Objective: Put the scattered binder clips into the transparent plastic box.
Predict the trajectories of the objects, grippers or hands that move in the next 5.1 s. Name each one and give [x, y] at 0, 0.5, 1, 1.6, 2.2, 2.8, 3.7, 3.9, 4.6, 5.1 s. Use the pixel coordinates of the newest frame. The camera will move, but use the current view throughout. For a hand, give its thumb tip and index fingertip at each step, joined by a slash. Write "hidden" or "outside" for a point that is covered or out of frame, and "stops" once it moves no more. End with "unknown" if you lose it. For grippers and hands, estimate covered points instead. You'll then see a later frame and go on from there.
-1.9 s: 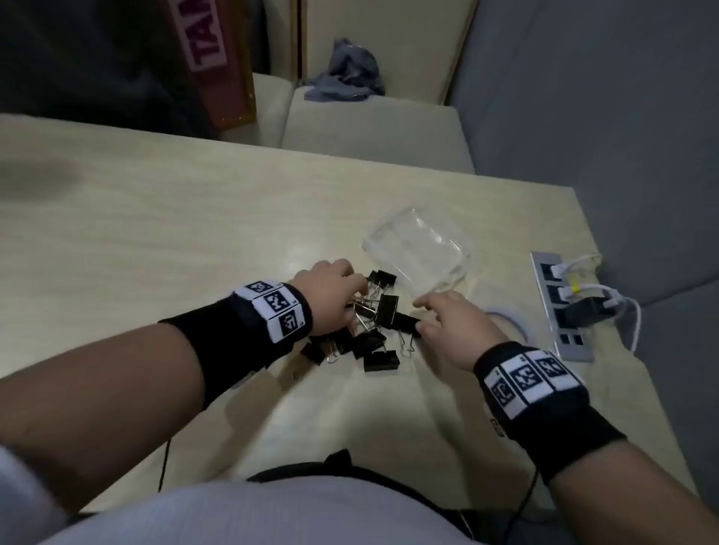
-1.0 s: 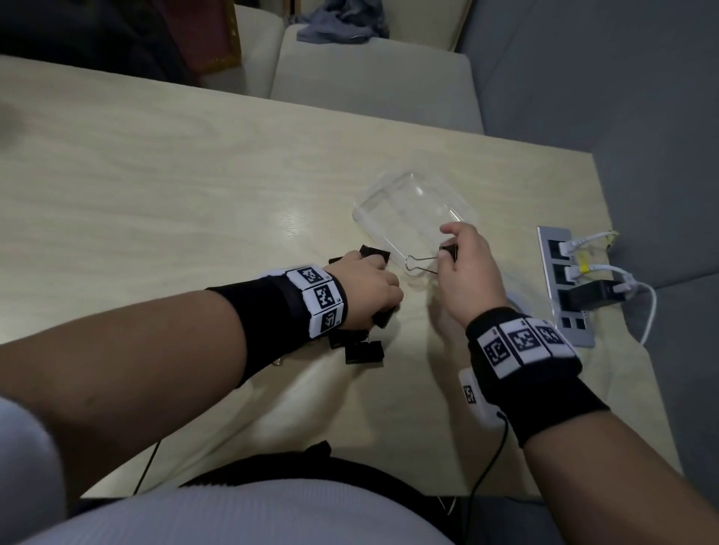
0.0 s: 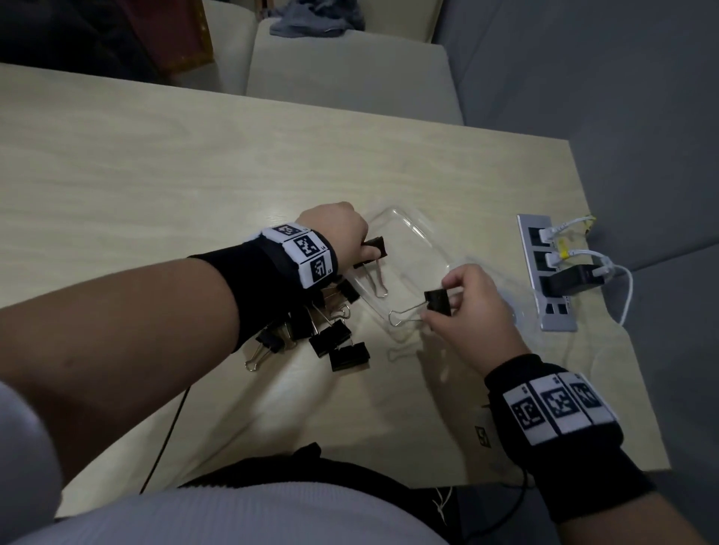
large black binder clip: [437, 301] [386, 273] [396, 305] [405, 317] stops
large black binder clip: [373, 248] [357, 257] stops
large black binder clip: [349, 356] [349, 356] [349, 356] [342, 365] [346, 369] [414, 310] [395, 295] stops
large black binder clip: [330, 338] [330, 338] [330, 338] [321, 345] [325, 336] [382, 280] [392, 290] stops
large black binder clip: [300, 323] [300, 323] [300, 323] [300, 323] [300, 323] [300, 323] [300, 323] [300, 323] [320, 314] [334, 308]
left hand: [378, 244]/[350, 242] [350, 244]/[343, 226] [345, 255]/[339, 240] [324, 366]/[341, 319] [332, 349]/[337, 307] [369, 248]/[378, 243] [327, 263]/[340, 252] [301, 295]/[312, 279] [288, 352]/[298, 315] [319, 304]/[334, 295]
right hand: [428, 308]/[443, 284] [386, 279]/[372, 259] [401, 265]/[412, 277] [334, 375]/[358, 346] [343, 374]/[355, 350] [405, 321]/[417, 301] [421, 298]/[397, 271] [378, 329]/[356, 312] [361, 328]/[349, 311] [391, 282]/[383, 272]

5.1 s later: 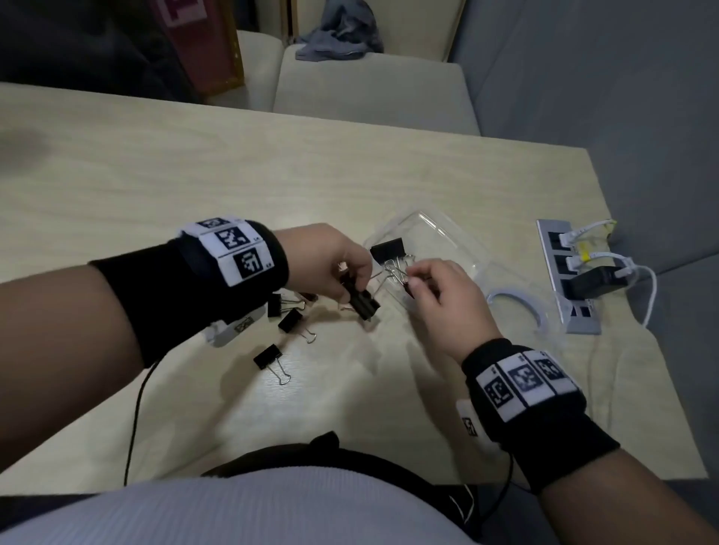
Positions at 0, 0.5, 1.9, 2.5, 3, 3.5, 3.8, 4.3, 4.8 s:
large black binder clip: [362, 301] [390, 240] [390, 259] stops
small black binder clip: [291, 320] [291, 320] [291, 320] [298, 310] [314, 311] stops
small black binder clip: hidden [306, 289] hidden [311, 271] [311, 272] [316, 271] [316, 269] [388, 229] [438, 241]
small black binder clip: [370, 293] [370, 293] [358, 314] [381, 334] [377, 331] [373, 328] [404, 286] [454, 252] [437, 242]
small black binder clip: [345, 278] [345, 278] [345, 278] [369, 302] [367, 302] [392, 293] [408, 287] [461, 261] [468, 261]
left hand: [347, 299]/[361, 290] [372, 227]/[392, 237] [277, 369]/[302, 305] [295, 314]/[306, 297] [297, 331]/[306, 302] [301, 325]/[316, 294] [318, 324]/[316, 299] [384, 249]/[370, 243] [405, 222]/[413, 205]
right hand: [414, 279]/[407, 270] [426, 245]/[414, 249] [365, 328]/[352, 297] [377, 334]/[377, 324] [372, 313]/[366, 303] [372, 330]/[370, 317] [389, 291]/[383, 274] [464, 247]/[480, 234] [462, 264]/[463, 243]

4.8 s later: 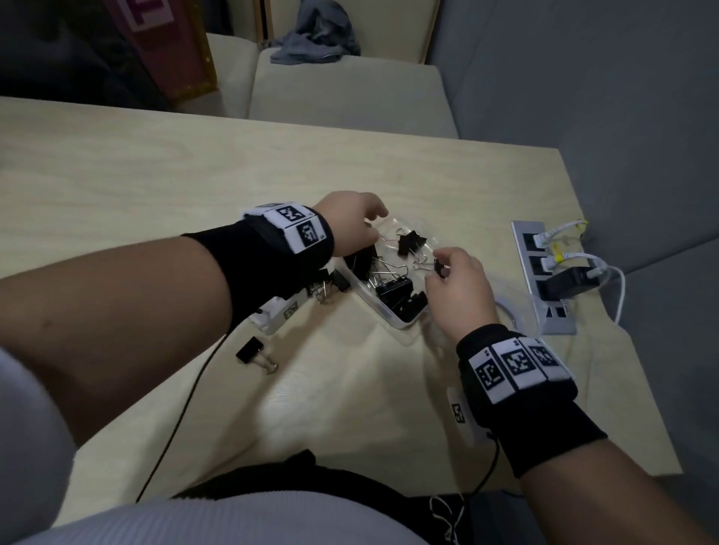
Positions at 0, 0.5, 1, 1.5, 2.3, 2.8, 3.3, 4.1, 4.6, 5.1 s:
transparent plastic box: [395, 271] [395, 271] [395, 271] [395, 271] [395, 271] [395, 271] [395, 271] [395, 271] [382, 302] [372, 310]
small black binder clip: [249, 349] [240, 358] [257, 329] [269, 321] [383, 263] stops
small black binder clip: [282, 326] [282, 326] [282, 326] [282, 326] [282, 326] [283, 310] [283, 296] [380, 239] [385, 259] hidden
small black binder clip: [302, 289] [302, 289] [317, 319] [331, 329] [416, 278] [423, 280] [410, 339] stops
small black binder clip: [319, 276] [319, 276] [319, 276] [319, 276] [319, 276] [319, 276] [332, 339] [405, 315] [410, 303] hidden
small black binder clip: [339, 281] hidden hidden hidden [424, 271] [417, 263] stops
left hand: [376, 229]/[385, 211] [260, 365]/[258, 316] [265, 333]/[268, 322] [281, 319]/[284, 309] [337, 249]/[350, 232] [329, 294]/[349, 283] [282, 294]/[285, 282] [383, 240]/[372, 226] [355, 275]/[332, 266] [364, 318]/[368, 284]
right hand: [435, 270]/[436, 248] [326, 305]/[311, 275] [331, 324]/[321, 303] [353, 331]/[335, 310] [412, 277]/[413, 260] [443, 259]/[440, 245] [345, 356]/[331, 338] [396, 300]/[393, 297] [401, 302]/[406, 304] [383, 312]/[392, 298]

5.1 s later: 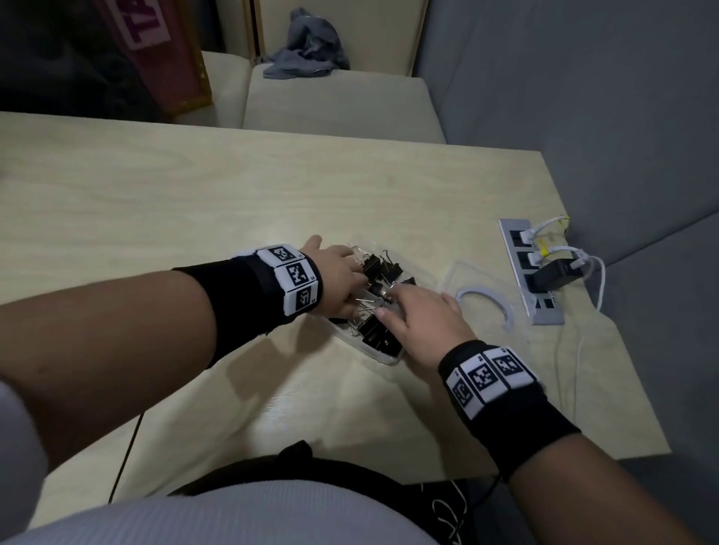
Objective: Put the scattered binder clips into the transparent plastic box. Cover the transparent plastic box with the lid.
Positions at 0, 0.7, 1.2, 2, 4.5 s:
transparent plastic box: [368, 301] [377, 304] [364, 302] [341, 301] [356, 321]
transparent lid with handle: [481, 305] [481, 305] [470, 332] [472, 291] [344, 321]
left hand: [361, 312]/[364, 281] [388, 319]/[400, 280] [350, 307]/[354, 270] [288, 262]/[308, 240] [306, 274]/[308, 274]
right hand: [378, 305]/[387, 293] [470, 325]/[524, 325] [489, 332]/[487, 339] [535, 267]/[546, 261] [415, 316]/[418, 319]

